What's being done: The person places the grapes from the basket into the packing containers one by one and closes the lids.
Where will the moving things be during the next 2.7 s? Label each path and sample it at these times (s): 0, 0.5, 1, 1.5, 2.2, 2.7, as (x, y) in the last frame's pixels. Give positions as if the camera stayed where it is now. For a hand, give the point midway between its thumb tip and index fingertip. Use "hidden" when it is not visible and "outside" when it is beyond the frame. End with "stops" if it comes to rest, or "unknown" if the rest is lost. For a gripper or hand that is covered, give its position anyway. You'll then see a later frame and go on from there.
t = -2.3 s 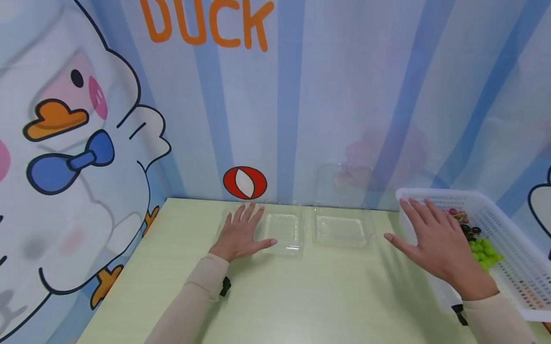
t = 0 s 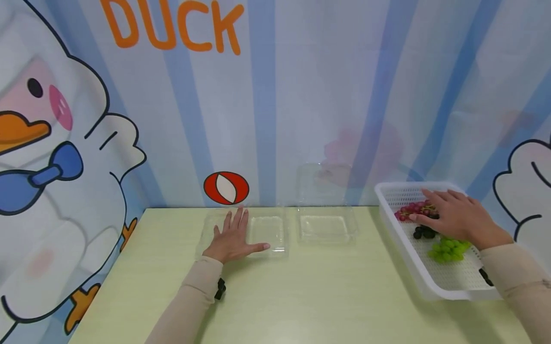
right hand: (406, 203) (411, 202) (412, 204) (417, 210) (421, 221) unknown

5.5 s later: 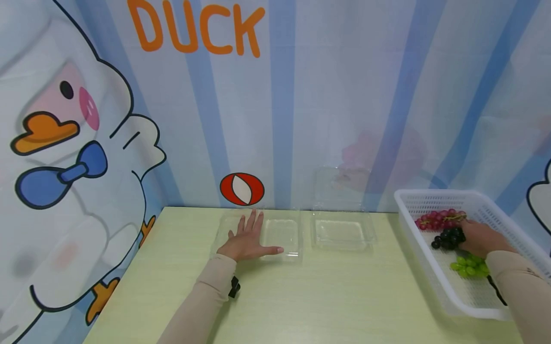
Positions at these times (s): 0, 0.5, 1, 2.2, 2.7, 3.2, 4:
bunch of black grapes: hidden (451, 238) hidden (450, 217) (446, 213) (444, 211) (437, 207)

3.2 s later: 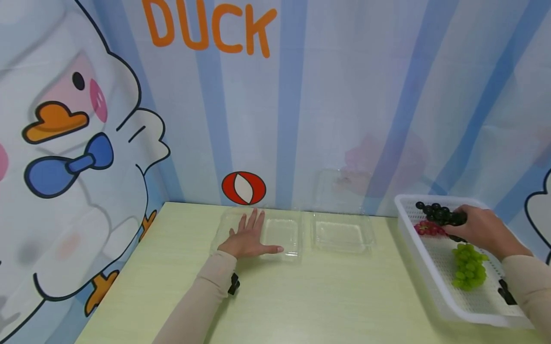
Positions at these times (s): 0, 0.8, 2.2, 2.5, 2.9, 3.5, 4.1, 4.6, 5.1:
bunch of black grapes: (443, 216) (436, 212) (411, 206) (405, 206) (398, 204) (387, 202) (374, 203) (366, 204) (355, 203)
right hand: (436, 218) (425, 213) (399, 207) (394, 206) (388, 205) (379, 202) (366, 203) (360, 206) (351, 206)

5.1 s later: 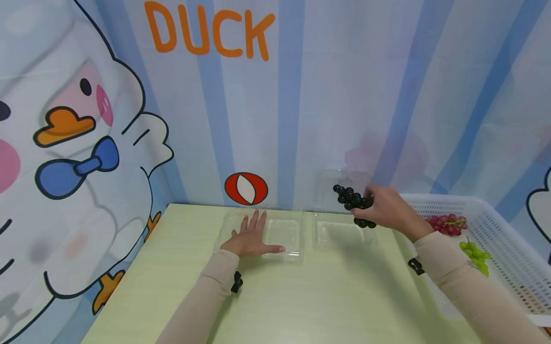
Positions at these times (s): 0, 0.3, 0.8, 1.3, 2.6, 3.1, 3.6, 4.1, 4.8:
bunch of black grapes: (356, 203) (349, 204) (339, 206) (330, 210) (308, 216) (301, 219) (296, 221) (290, 223) (282, 226)
right hand: (351, 205) (345, 206) (336, 207) (327, 211) (307, 217) (301, 220) (296, 221) (289, 222) (282, 223)

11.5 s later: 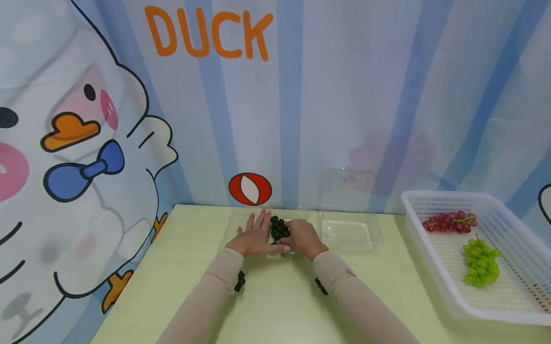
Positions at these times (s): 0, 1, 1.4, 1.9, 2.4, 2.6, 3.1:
right hand: (279, 228) (280, 229) (280, 231) (280, 230) (282, 224) (284, 224) (294, 219)

